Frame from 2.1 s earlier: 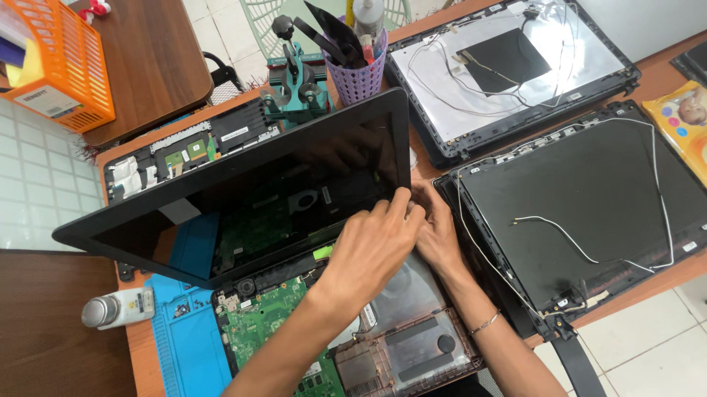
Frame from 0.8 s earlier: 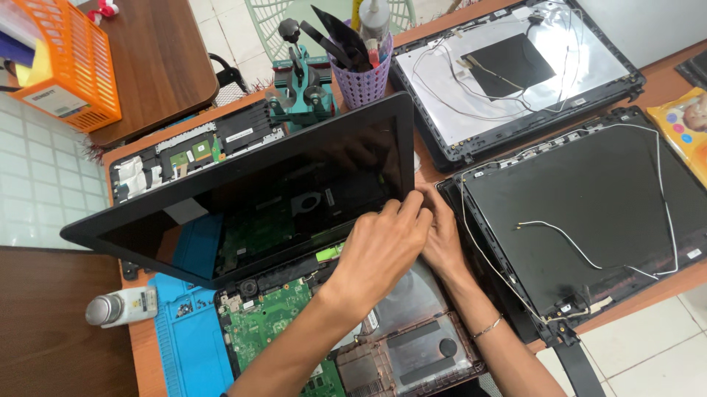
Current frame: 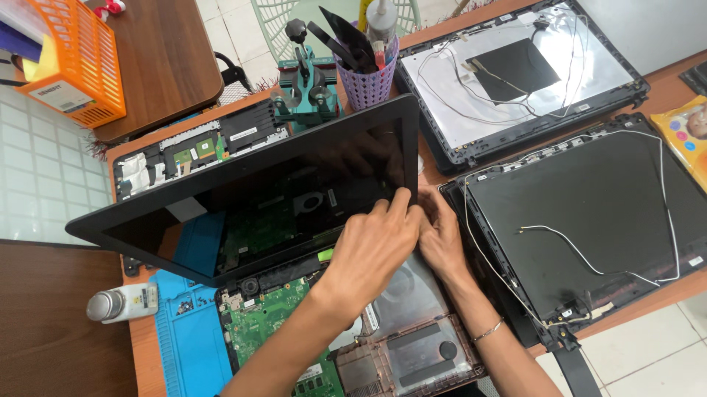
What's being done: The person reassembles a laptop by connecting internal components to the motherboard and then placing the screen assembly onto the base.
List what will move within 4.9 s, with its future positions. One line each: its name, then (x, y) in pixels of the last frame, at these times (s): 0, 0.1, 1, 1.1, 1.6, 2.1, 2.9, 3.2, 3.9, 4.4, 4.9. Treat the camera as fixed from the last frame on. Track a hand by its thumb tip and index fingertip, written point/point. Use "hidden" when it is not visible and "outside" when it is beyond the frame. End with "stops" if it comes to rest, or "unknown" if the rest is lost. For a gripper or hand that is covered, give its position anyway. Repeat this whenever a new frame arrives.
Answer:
left hand: (388, 237)/(397, 228) (387, 238)/(399, 225) (404, 236)/(410, 224) (399, 237)/(406, 225) (403, 238)/(407, 227) (405, 238)/(409, 227) (406, 236)/(407, 225) (405, 234)/(407, 229) (405, 234)/(407, 224) (400, 235)/(404, 226) (401, 240)/(404, 228)

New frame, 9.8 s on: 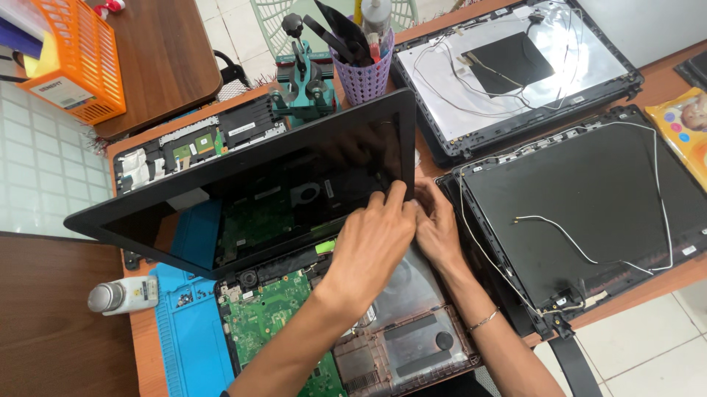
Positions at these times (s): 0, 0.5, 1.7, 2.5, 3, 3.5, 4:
lime green screwdriver: hidden hidden hidden hidden (378, 243) (395, 260) (404, 258)
left hand: (393, 223)/(394, 217) (385, 228)/(391, 213) (395, 224)/(395, 216) (381, 234)/(388, 222) (355, 260)/(365, 245) (368, 251)/(378, 247) (395, 243)/(400, 239)

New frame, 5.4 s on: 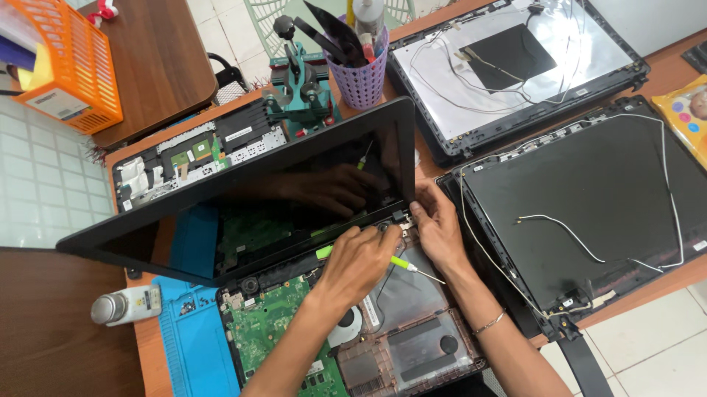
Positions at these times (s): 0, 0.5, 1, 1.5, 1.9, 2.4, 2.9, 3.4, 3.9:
black laptop screen assembly: (268, 204) (277, 195) (307, 186) (324, 183) (326, 182) (320, 183) (300, 187) (299, 192) (303, 202)
lime green screwdriver: (402, 264) (343, 284) (233, 334) (160, 338) (172, 306) (172, 327) (192, 311) (191, 313) (184, 317)
left hand: (385, 246)/(388, 242) (347, 264)/(341, 259) (242, 307)/(237, 304) (171, 319)/(170, 315) (176, 304)/(174, 293) (187, 307)/(185, 290) (202, 289)/(196, 286) (203, 287)/(198, 283) (195, 286)/(193, 287)
right hand: (410, 205)/(404, 192) (403, 208)/(404, 184) (402, 217)/(413, 182) (408, 213)/(423, 187) (409, 213)/(421, 189) (404, 216)/(418, 187) (407, 212)/(413, 183) (408, 209)/(415, 182) (409, 207)/(420, 183)

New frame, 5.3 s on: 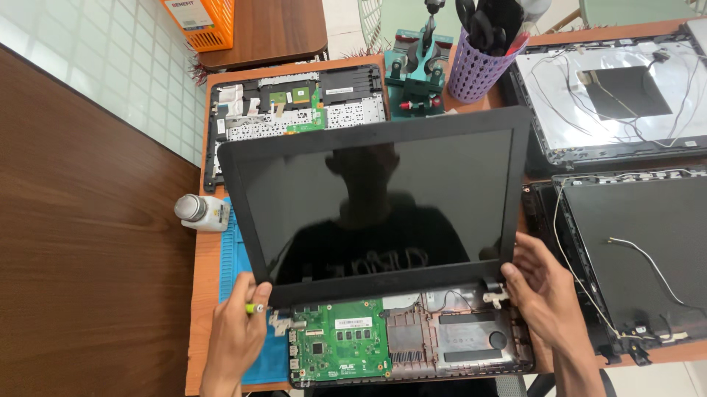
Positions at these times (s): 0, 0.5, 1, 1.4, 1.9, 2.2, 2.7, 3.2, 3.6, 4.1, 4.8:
black laptop screen assembly: (379, 208) (387, 253) (392, 263) (391, 265) (396, 260) (400, 267) stops
lime green screwdriver: (253, 309) (264, 347) (262, 357) (267, 350) (273, 340) (279, 342) (280, 308) (341, 212) (388, 164) (402, 159) (402, 161)
left hand: (267, 284)/(259, 296) (278, 324)/(270, 330) (278, 333)/(270, 338) (281, 328)/(275, 332) (285, 319)/(277, 318) (287, 322)/(276, 332) (298, 323)/(277, 310) (356, 217)/(342, 205) (392, 161)/(381, 148) (408, 146)/(401, 140) (408, 151)/(402, 143)
right hand: (505, 268)/(508, 236) (514, 306)/(516, 283) (513, 322)/(517, 304) (509, 314)/(513, 297) (507, 309)/(519, 291) (512, 319)/(526, 302) (488, 317)/(500, 277) (429, 262)/(435, 219) (430, 256)/(433, 211) (425, 246)/(428, 198) (427, 246)/(428, 198)

